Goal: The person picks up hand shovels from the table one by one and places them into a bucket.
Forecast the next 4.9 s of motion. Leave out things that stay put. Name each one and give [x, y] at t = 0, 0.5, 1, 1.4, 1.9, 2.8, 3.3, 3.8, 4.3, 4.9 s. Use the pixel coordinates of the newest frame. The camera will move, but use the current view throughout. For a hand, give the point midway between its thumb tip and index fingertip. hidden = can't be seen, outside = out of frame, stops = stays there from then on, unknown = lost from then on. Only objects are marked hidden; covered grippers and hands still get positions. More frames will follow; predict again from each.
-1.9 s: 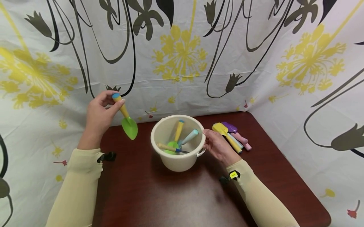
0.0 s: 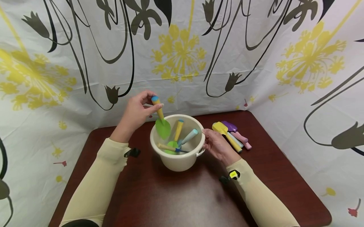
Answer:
green shovel with yellow handle: [161, 117] [163, 120] [164, 123] [166, 126] [168, 131] [170, 137] [175, 137] stops
left hand: [163, 102] [166, 106] [171, 109] [173, 110] [176, 116] [175, 123] [176, 122] [166, 119] [161, 122] [161, 122]

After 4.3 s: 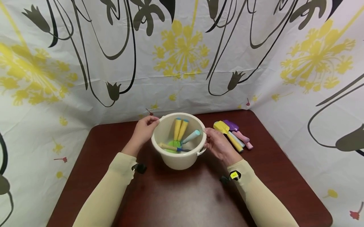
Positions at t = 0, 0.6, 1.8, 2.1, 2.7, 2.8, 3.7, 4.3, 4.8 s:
right hand: [206, 131] [206, 131] [230, 136] [235, 140] [237, 141] [236, 143] [236, 142] [236, 137] [237, 132]

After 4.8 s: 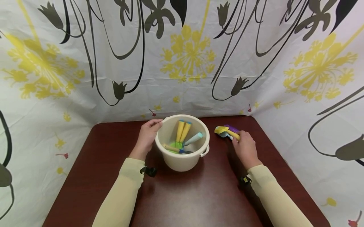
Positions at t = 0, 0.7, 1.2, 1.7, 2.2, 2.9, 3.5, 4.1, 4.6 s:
yellow shovel with blue end cap: [230, 132] [229, 130] [226, 131] [227, 128] [227, 125] [227, 122] [230, 116] [227, 109] [217, 114]
right hand: [239, 136] [238, 132] [237, 131] [237, 128] [238, 124] [238, 119] [241, 112] [242, 107] [230, 113]

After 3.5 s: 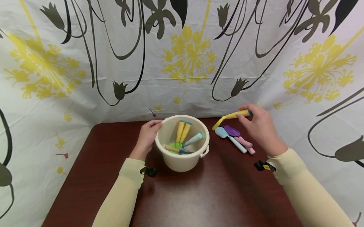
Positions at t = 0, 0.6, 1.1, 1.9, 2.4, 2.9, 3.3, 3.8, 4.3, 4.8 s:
yellow shovel with blue end cap: [230, 116] [227, 110] [216, 115] [202, 131] [202, 136] [201, 136] [197, 141] [194, 144] [192, 144] [190, 143]
right hand: [241, 113] [242, 107] [230, 113] [210, 129] [207, 132] [206, 130] [201, 135] [197, 138] [194, 138] [190, 136]

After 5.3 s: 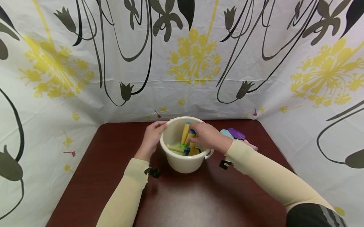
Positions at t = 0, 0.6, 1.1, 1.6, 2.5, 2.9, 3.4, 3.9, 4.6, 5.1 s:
right hand: [192, 138] [191, 135] [207, 127] [229, 132] [244, 140] [249, 141] [250, 143] [249, 145] [256, 142] [255, 147]

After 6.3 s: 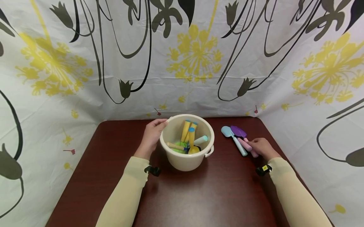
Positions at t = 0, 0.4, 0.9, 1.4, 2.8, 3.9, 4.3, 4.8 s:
purple pointed trowel with pink handle: [246, 138] [246, 137] [247, 135] [248, 134] [248, 131] [239, 121] [234, 119] [225, 118]
right hand: [252, 145] [252, 145] [253, 141] [253, 139] [254, 135] [245, 126] [241, 123] [232, 123]

